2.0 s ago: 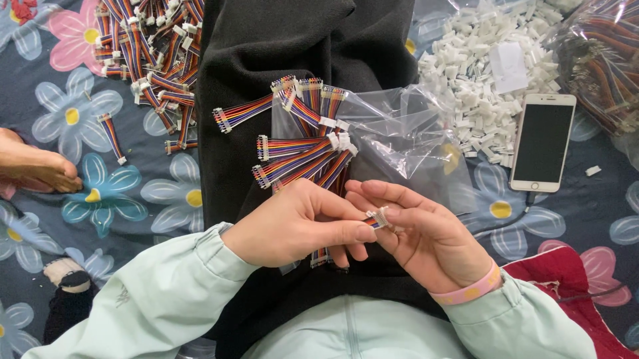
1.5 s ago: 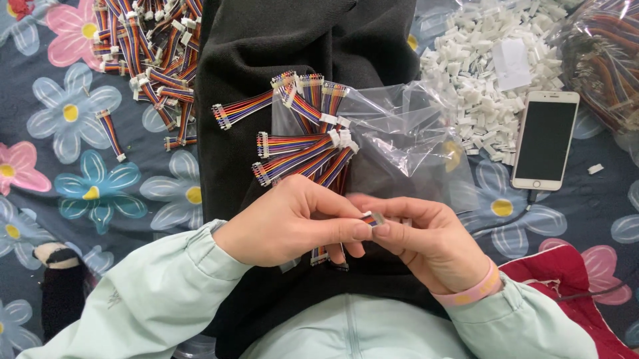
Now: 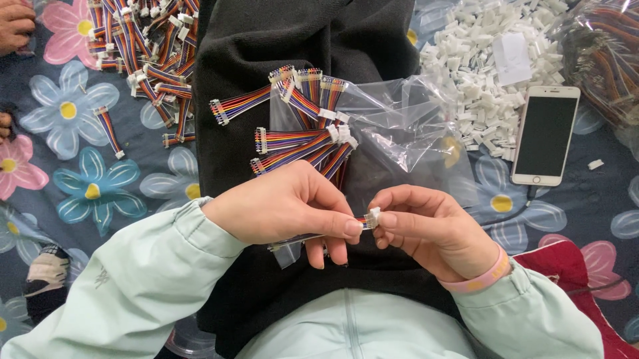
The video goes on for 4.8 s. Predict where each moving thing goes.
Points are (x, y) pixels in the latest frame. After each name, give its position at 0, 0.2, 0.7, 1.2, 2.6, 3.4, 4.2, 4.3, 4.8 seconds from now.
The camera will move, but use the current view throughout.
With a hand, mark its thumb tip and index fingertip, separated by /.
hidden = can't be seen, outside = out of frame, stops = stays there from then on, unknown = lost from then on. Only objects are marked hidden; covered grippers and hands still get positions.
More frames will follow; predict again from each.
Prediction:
multicolored ribbon cable: (324, 233) (324, 234) (335, 227) (337, 220) (334, 211) (298, 118) stops
multicolored ribbon cable: hidden hidden hidden hidden hidden (334, 219) (346, 199) (341, 202) (343, 258)
small white connector housing: (374, 215) (374, 218) (371, 219) (371, 213) (362, 212) (336, 113) stops
left hand: (352, 235)/(350, 246) (352, 237)/(350, 248) (347, 233)/(341, 252) (354, 227)/(346, 246) (343, 212)/(330, 223) (314, 241)/(313, 245) (357, 223)/(376, 228) (340, 200)/(368, 205) (362, 248)/(378, 260)
right hand: (391, 222)/(377, 208) (391, 224)/(377, 210) (385, 226)/(373, 212) (377, 222)/(373, 208) (364, 220)/(363, 205) (361, 237)/(356, 251) (364, 251)/(350, 255) (360, 253)/(348, 255) (377, 212)/(359, 215)

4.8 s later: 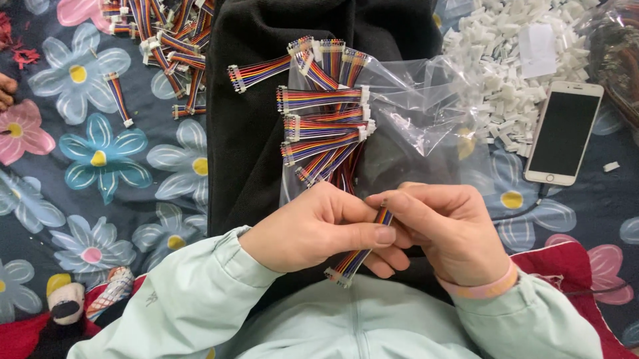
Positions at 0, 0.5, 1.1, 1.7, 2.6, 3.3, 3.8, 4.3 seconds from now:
multicolored ribbon cable: (359, 247) (350, 212) (359, 215) (363, 219) (332, 236) (345, 235) (346, 231) (344, 217)
small white connector housing: hidden hidden hidden hidden (385, 224) (380, 234) (381, 230) (372, 222)
left hand: (383, 239)/(397, 251) (358, 211)/(371, 220) (364, 225)/(374, 239) (365, 229)/(377, 242) (363, 236)/(355, 250) (357, 241)/(352, 256) (359, 240)/(347, 255) (355, 219)/(343, 237)
right hand: (398, 202)/(377, 204) (395, 207)/(375, 184) (396, 221)/(381, 204) (390, 228)/(372, 217) (397, 230)/(386, 214) (393, 234)/(381, 223) (394, 232)/(383, 219) (377, 233)/(372, 216)

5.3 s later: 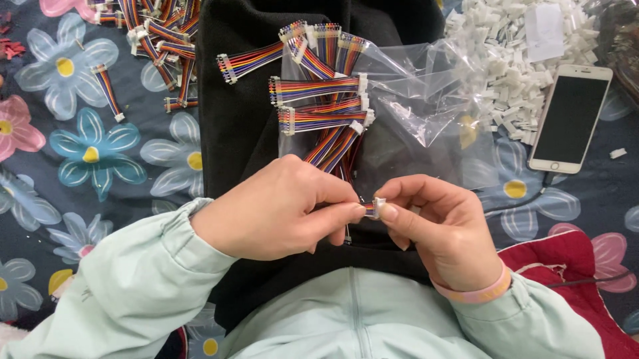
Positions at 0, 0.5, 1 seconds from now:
multicolored ribbon cable: (344, 208) (339, 203) (299, 72)
small white connector housing: (379, 207) (367, 207) (321, 61)
left hand: (350, 216)/(342, 237) (348, 208)/(335, 222) (321, 133)/(328, 74)
right hand: (388, 217)/(382, 197) (372, 214)/(369, 197) (339, 235)/(352, 232)

